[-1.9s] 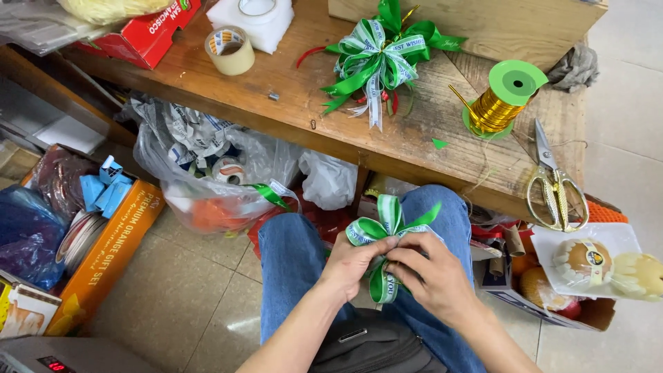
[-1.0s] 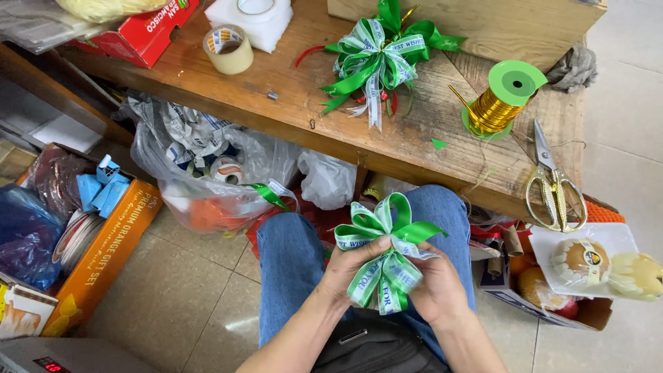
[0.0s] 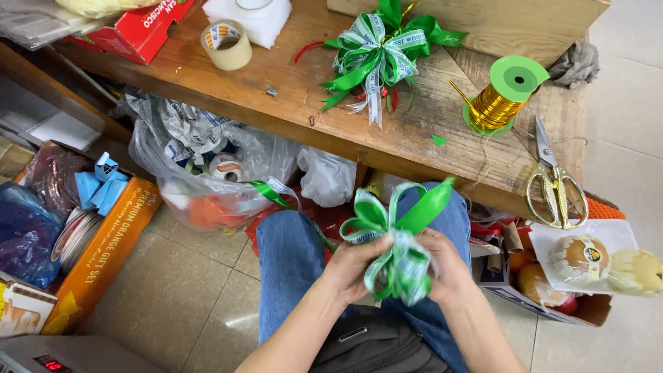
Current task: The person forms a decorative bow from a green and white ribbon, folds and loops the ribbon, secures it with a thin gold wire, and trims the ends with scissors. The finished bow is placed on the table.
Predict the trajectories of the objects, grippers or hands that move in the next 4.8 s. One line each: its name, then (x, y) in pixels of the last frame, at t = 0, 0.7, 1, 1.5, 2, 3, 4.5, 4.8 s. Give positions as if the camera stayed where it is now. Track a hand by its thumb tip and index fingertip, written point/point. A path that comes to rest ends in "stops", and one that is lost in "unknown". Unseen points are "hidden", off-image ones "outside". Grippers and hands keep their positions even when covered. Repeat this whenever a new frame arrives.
green and white ribbon bow: (394, 240) (390, 224) (397, 231) (405, 213) (462, 153) (457, 177) stops
gold-handled scissors: (551, 176) (551, 176) (551, 176) (551, 176) (551, 176) (551, 176) (554, 169) (589, 176)
left hand: (400, 234)/(392, 232) (396, 222)/(385, 214) (401, 236)/(388, 226) (400, 227)/(394, 215) (429, 216)/(431, 209) (447, 224)/(445, 214) (430, 265)/(436, 259) (427, 264)/(431, 256)
right hand: (411, 234)/(402, 229) (430, 215)/(426, 193) (424, 197)/(426, 193) (430, 209)/(435, 180) (502, 151)/(512, 105) (417, 247)/(423, 225) (540, 198)/(569, 178) (594, 198)/(611, 174)

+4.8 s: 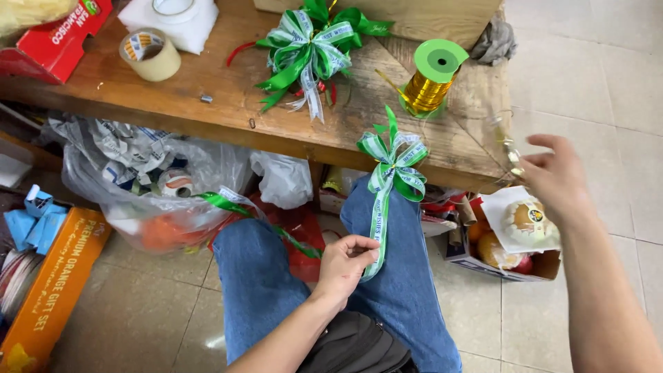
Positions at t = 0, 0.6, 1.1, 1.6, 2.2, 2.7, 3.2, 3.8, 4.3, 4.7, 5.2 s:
green and white ribbon bow: (394, 166) (395, 166) (399, 172) (397, 171) (398, 172) (406, 196) (400, 229) (394, 239) stops
gold-handled scissors: (508, 148) (458, 308) (445, 301) (440, 301) (442, 302) (458, 306) (460, 309) (469, 304) (462, 307) (452, 308) (450, 308)
left hand: (378, 254)/(380, 246) (398, 258)/(399, 225) (409, 260)/(408, 215) (412, 264)/(411, 217) (413, 265)/(412, 216) (390, 284)/(420, 243) (372, 303)/(422, 280) (366, 310)/(427, 288) (365, 309)/(425, 284) (367, 312)/(427, 283) (369, 314)/(426, 279)
right hand: (514, 168)/(526, 144) (476, 327)/(440, 304) (460, 323)/(424, 308) (454, 324)/(422, 313) (454, 324)/(430, 322) (482, 322)/(443, 306) (476, 330)/(441, 308) (489, 336)/(455, 309) (485, 334)/(451, 311) (472, 335)/(434, 313) (464, 340)/(433, 310)

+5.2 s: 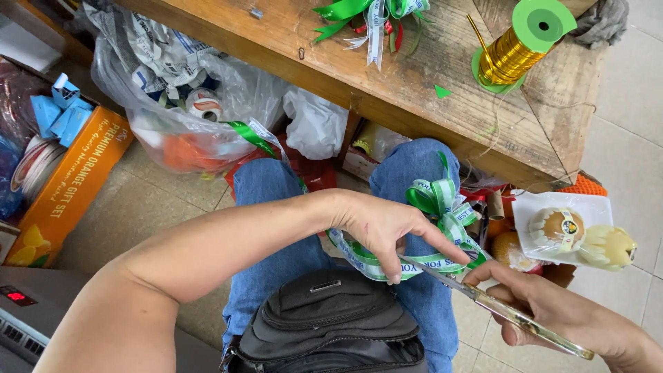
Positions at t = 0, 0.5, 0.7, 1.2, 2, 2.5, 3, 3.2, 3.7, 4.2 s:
green and white ribbon bow: (443, 216) (452, 213) (437, 222) (422, 226) (423, 189) (409, 191) (404, 191) (402, 193) (400, 194) (408, 198)
gold-handled scissors: (481, 296) (513, 327) (643, 266) (571, 133) (575, 141) stops
left hand: (395, 282)/(468, 262) (378, 220)/(416, 214) (388, 205)/(390, 203) (379, 226)/(375, 231) (429, 191)/(429, 170) (410, 195)/(413, 167) (403, 174)/(395, 168) (406, 176)/(387, 171) (405, 181)/(394, 160) (399, 196)/(395, 151)
right hand: (492, 333)/(458, 294) (538, 341)/(519, 329) (618, 279)/(642, 252) (558, 152)/(578, 142) (446, 192)/(464, 141) (462, 175)/(471, 138) (429, 177)/(430, 184) (422, 179)/(425, 194) (423, 184)/(420, 186) (422, 190)/(422, 191)

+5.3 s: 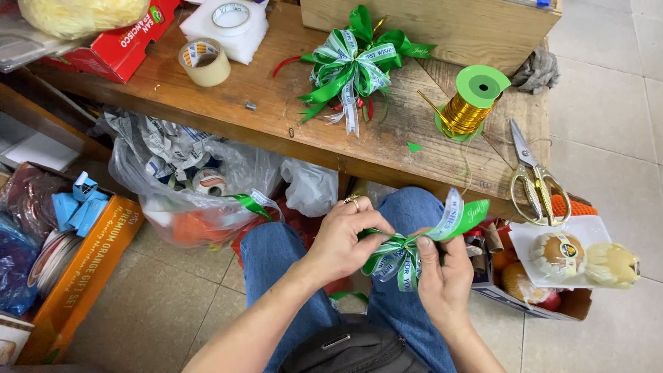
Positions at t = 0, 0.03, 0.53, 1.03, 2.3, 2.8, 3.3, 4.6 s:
green and white ribbon bow: (406, 249) (406, 247) (395, 231) (380, 229) (354, 50) (349, 60) (349, 60) (386, 148)
left hand: (386, 235)/(392, 235) (385, 235)/(393, 236) (383, 238)/(364, 201) (377, 233)/(370, 220) unknown
right hand: (424, 240)/(422, 234) (423, 238)/(422, 234) (411, 216)/(407, 213) (403, 236)/(403, 216) (389, 0)/outside unknown

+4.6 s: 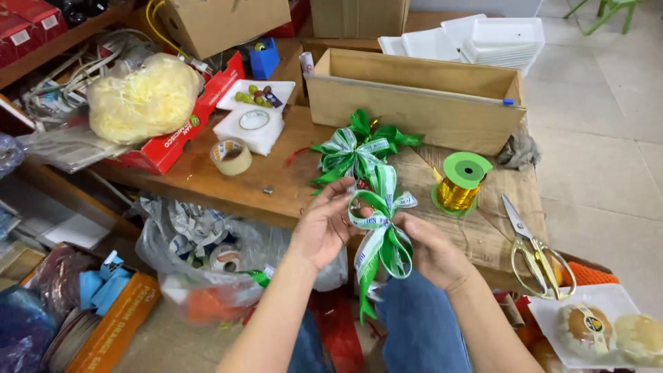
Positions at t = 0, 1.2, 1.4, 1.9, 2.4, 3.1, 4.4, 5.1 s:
green and white ribbon bow: (383, 226) (384, 270) (384, 276) (382, 285) (375, 284) (372, 290) (381, 296) (384, 280)
left hand: (349, 198)/(352, 180) (331, 261)/(339, 244) (363, 287)/(353, 251) (361, 287)/(356, 282) (372, 307)/(364, 277) (378, 308)/(373, 292) (381, 307)/(377, 290) (376, 315)/(375, 286)
right hand: (404, 223)/(390, 218) (386, 273)/(393, 267) (382, 279)/(390, 271) (382, 292)/(389, 281) (374, 286)/(372, 280) (394, 281)/(394, 262) (389, 282)/(384, 275) (389, 273)/(385, 254)

